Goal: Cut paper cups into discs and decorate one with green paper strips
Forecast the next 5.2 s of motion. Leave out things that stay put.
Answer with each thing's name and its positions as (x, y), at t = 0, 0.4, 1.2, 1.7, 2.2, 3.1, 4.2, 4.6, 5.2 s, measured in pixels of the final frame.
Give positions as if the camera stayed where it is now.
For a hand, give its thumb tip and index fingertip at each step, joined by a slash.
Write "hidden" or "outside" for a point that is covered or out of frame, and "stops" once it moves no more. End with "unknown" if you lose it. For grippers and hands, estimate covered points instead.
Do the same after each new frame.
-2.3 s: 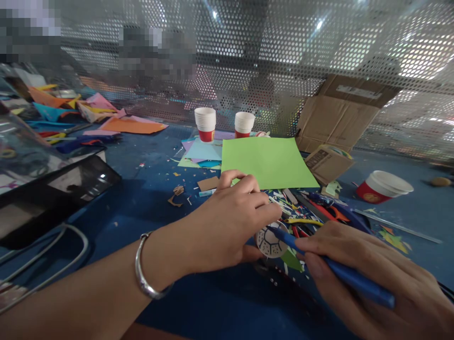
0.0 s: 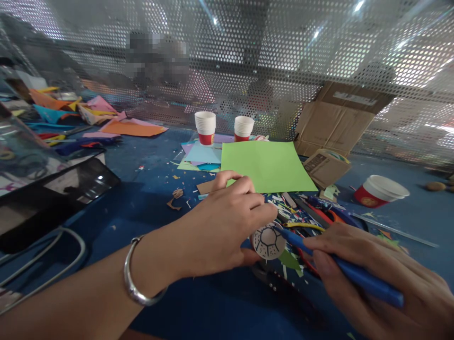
white paper cup disc with drawn pattern and green strips: (269, 241) (269, 243) (268, 241) (266, 239) (267, 239) (267, 242) (263, 233) stops
blue marker pen: (338, 265) (339, 264) (332, 270) (338, 265) (336, 264) (333, 265) (329, 272) stops
left hand: (267, 252)/(264, 227) (267, 254)/(266, 228) (266, 252)/(259, 227) (262, 252)/(260, 226) (263, 252)/(260, 227) (261, 256)/(259, 231) (258, 245)/(259, 224) (258, 243)/(259, 222) (258, 237)/(260, 221)
right hand: (322, 251)/(311, 246) (322, 250)/(311, 246) (317, 253)/(306, 253) (323, 251)/(311, 247) (320, 250)/(310, 248) (318, 251)/(310, 249) (316, 256)/(306, 256) (315, 256)/(304, 256) (312, 254)/(304, 253)

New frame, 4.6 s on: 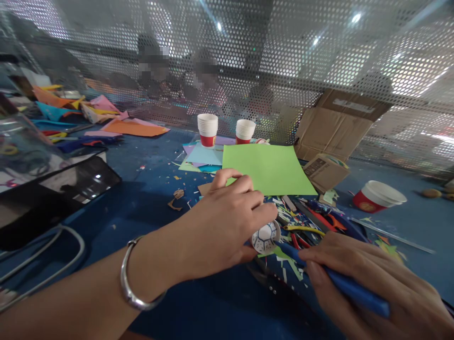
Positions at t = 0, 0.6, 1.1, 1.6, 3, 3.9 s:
white paper cup disc with drawn pattern and green strips: (265, 235) (265, 235) (266, 238) (271, 244) (269, 244) (268, 239)
blue marker pen: (331, 276) (330, 273) (337, 274) (336, 283) (334, 284) hidden
left hand: (259, 245)/(261, 224) (259, 239)/(262, 223) (258, 242)/(266, 228) (267, 260)/(266, 231) (264, 255)/(266, 230) (267, 250)/(265, 224)
right hand: (316, 258)/(305, 259) (313, 257)/(305, 255) (316, 257)/(310, 256) (321, 268)/(310, 265) (299, 269)/(291, 262) unknown

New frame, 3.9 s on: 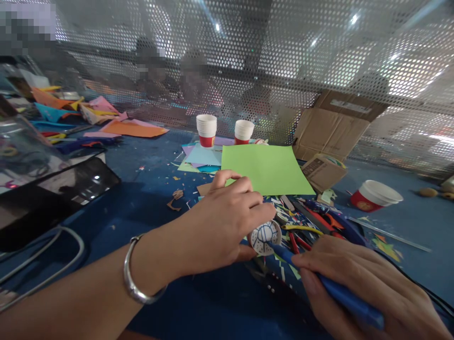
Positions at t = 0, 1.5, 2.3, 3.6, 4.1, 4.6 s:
blue marker pen: hidden (334, 281) (324, 275) (322, 280) (329, 272) (320, 287)

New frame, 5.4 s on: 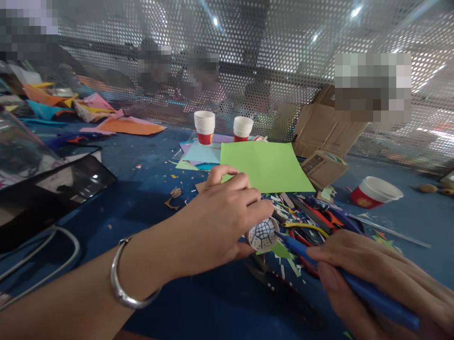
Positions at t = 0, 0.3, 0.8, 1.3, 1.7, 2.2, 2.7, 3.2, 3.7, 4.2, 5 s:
white paper cup disc with drawn pattern and green strips: (262, 233) (262, 227) (274, 231) (290, 215) (264, 199) (249, 192) (257, 189) (273, 199) (267, 191) (272, 200) (271, 199)
blue marker pen: (345, 278) (340, 232) (308, 220) (321, 208) (309, 213) (281, 219) (269, 252) (265, 249) stops
left hand: (260, 242)/(259, 221) (260, 238)/(258, 216) (270, 240)/(281, 214) (278, 213)/(266, 196) (266, 197)/(260, 190) (246, 193)/(250, 182) (255, 191)/(251, 183) (271, 203)/(263, 193) (267, 197)/(260, 187) (270, 201)/(262, 191) (273, 203)/(261, 194)
right hand: (325, 265)/(313, 257) (320, 230)/(313, 218) (290, 221)/(284, 213) (309, 213)/(305, 203) (298, 218)/(289, 203) (283, 234)/(268, 221) (277, 244)/(266, 232) (284, 222)/(283, 235) (282, 223)/(283, 235) (282, 223)/(283, 236) (284, 221)/(287, 238)

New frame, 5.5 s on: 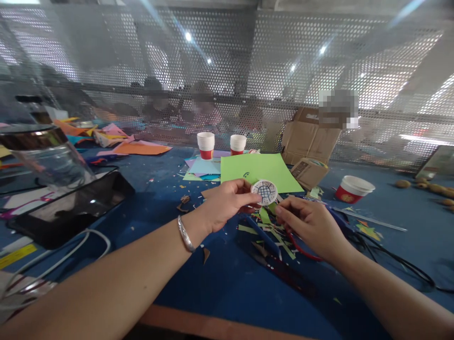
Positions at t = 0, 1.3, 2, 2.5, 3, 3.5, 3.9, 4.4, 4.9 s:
white paper cup disc with drawn pattern and green strips: (264, 193) (264, 190) (275, 200) (276, 202) (275, 204) (265, 191) (265, 190) (268, 194) (268, 196)
left hand: (264, 196)/(259, 194) (267, 194)/(264, 191) (288, 207)/(281, 207) (273, 186)/(260, 192) (276, 198)/(258, 185) (264, 189)/(247, 171) (266, 192)/(247, 172) (269, 194)/(253, 176) (268, 196)/(264, 186)
right hand: (273, 206)/(278, 220) (277, 204)/(276, 208) (275, 211)/(276, 190) (273, 214)/(279, 193) (272, 215)/(275, 194) (286, 199)/(284, 203) (286, 198)/(286, 205) (284, 197)/(282, 203) (285, 196)/(287, 208)

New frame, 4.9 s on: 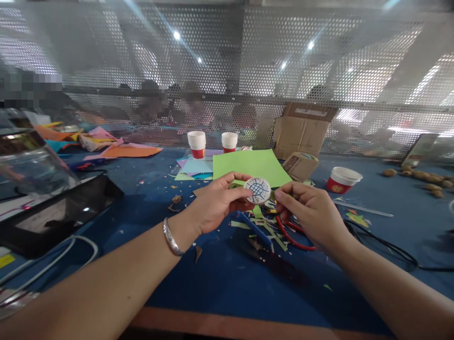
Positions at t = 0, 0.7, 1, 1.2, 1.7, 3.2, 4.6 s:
white paper cup disc with drawn pattern and green strips: (257, 191) (259, 185) (256, 183) (258, 187) (257, 183) (254, 180) (258, 190)
left hand: (256, 191)/(253, 181) (258, 188)/(238, 162) (254, 184)/(237, 165) (257, 187)/(240, 167) (256, 184)/(239, 165) (262, 182)/(262, 179) (269, 190)/(263, 183)
right hand: (273, 190)/(276, 201) (271, 193)/(275, 205) (271, 192)/(274, 205) (269, 193)/(274, 206) (271, 194)/(274, 205) (269, 198)/(270, 209) (267, 199)/(272, 213)

